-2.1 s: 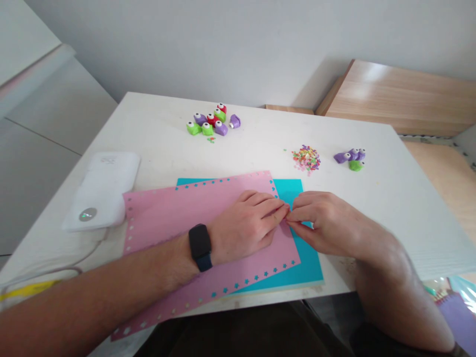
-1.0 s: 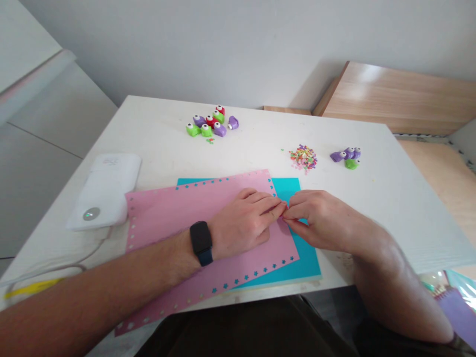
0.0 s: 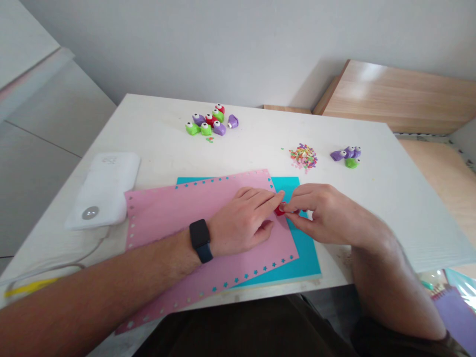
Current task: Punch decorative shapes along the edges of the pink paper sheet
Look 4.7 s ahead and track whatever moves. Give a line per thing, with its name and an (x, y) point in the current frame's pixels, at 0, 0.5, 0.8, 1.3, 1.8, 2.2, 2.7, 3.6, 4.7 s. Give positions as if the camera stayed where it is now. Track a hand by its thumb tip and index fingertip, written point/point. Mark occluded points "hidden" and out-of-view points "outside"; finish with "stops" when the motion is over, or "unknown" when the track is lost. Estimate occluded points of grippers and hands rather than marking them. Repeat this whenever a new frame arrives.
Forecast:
red craft punch: (280, 209) (284, 209) (287, 214) (284, 218) (284, 218) (289, 194) (292, 178) stops
tiny pink paper cutout: hidden hidden hidden hidden hidden (284, 214) (284, 214) (284, 214) (309, 161)
left hand: (270, 222)/(286, 199) (269, 220)/(283, 194) (269, 220)/(282, 195) (270, 219)/(280, 193) (271, 221)/(280, 196) (271, 219)/(279, 191) (282, 261)/(283, 203) (267, 235)/(289, 196) (267, 235)/(288, 197)
right hand: (291, 214)/(288, 221) (290, 214)/(283, 210) (292, 217)/(287, 214) (290, 221)/(285, 219) (289, 221)/(284, 218) (295, 199)/(291, 195) (292, 182)/(294, 178) (288, 216)/(284, 206) (313, 162)/(308, 163)

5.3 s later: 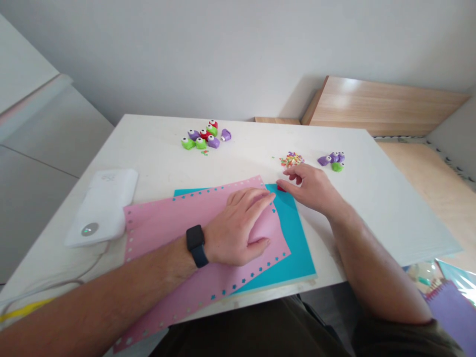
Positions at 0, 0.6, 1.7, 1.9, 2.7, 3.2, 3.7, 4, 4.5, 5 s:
red craft punch: (280, 187) (284, 184) (287, 186) (288, 186) (289, 183) (288, 182) (283, 185) (284, 182) (286, 176) (298, 168)
left hand: (267, 239)/(278, 198) (269, 238)/(274, 201) (246, 201)/(241, 181) (242, 193)/(237, 195) (220, 178)/(204, 191) (230, 185)/(215, 193) (237, 183)/(228, 190) (241, 184)/(235, 188) (237, 187)/(235, 188) (237, 188)/(235, 188)
right hand: (280, 182)/(284, 177) (281, 187)/(280, 180) (284, 190)/(280, 183) (287, 190)/(281, 184) (287, 188)/(282, 180) (286, 188)/(280, 180) (283, 191)/(275, 183) (284, 188)/(276, 182) (287, 183)/(282, 179) (298, 175)/(295, 169)

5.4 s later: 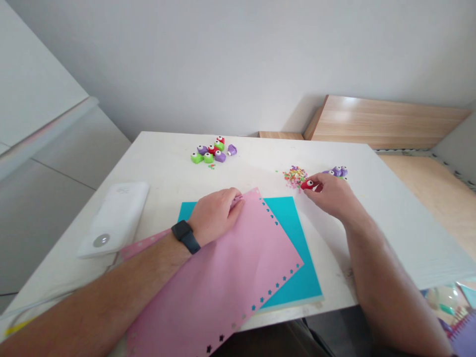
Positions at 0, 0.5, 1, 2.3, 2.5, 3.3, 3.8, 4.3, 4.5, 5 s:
pink paper sheet: (210, 271) (211, 270) (211, 271) (210, 272) (213, 271) (215, 277) (216, 278) (212, 273) stops
red craft punch: (307, 184) (306, 189) (308, 193) (326, 184) stops
purple craft punch: (232, 150) (232, 150) (232, 150) (232, 150) (232, 150) (232, 150) (241, 151) (268, 176) (281, 188) (280, 192)
right hand: (307, 189)/(306, 185) (305, 193)/(306, 190) (310, 196)/(309, 193) (325, 182)/(330, 176) (311, 180)/(316, 173) (232, 158)/(240, 148) (239, 158)/(241, 152) unknown

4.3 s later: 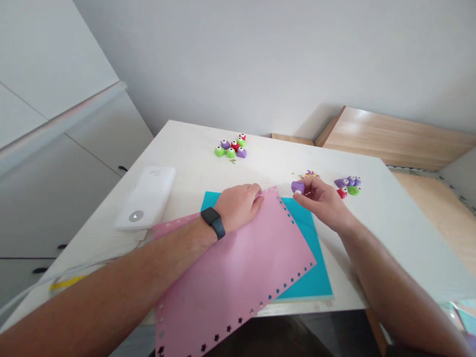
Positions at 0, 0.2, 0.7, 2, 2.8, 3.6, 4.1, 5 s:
purple craft punch: (288, 176) (301, 189) (301, 192) (303, 196) (303, 207) stops
left hand: (262, 197)/(259, 197) (261, 197)/(258, 197) (262, 197)/(259, 196) (262, 197)/(259, 197) (259, 188)/(256, 189) stops

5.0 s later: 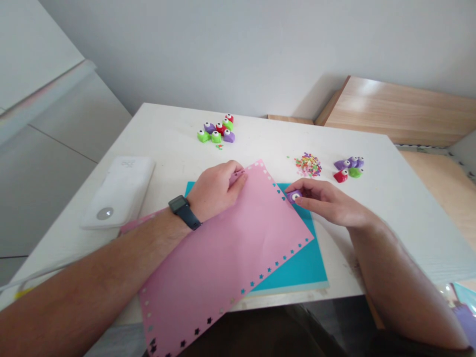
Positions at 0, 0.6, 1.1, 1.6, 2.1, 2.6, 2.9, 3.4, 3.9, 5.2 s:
purple craft punch: (295, 196) (294, 197) (294, 198) (293, 200) (291, 204) (287, 205) stops
left hand: (247, 177)/(243, 176) (247, 177)/(243, 177) (246, 177)/(243, 176) (246, 176)/(243, 177) (247, 176)/(243, 177) (247, 178)/(244, 177) (246, 178)/(245, 177) (245, 177)/(244, 178) (269, 207)/(267, 191) (273, 221)/(273, 195)
right hand: (295, 201)/(286, 196) (295, 202)/(286, 197) (294, 204)/(289, 196) (294, 204)/(288, 200) (290, 210)/(284, 201) stops

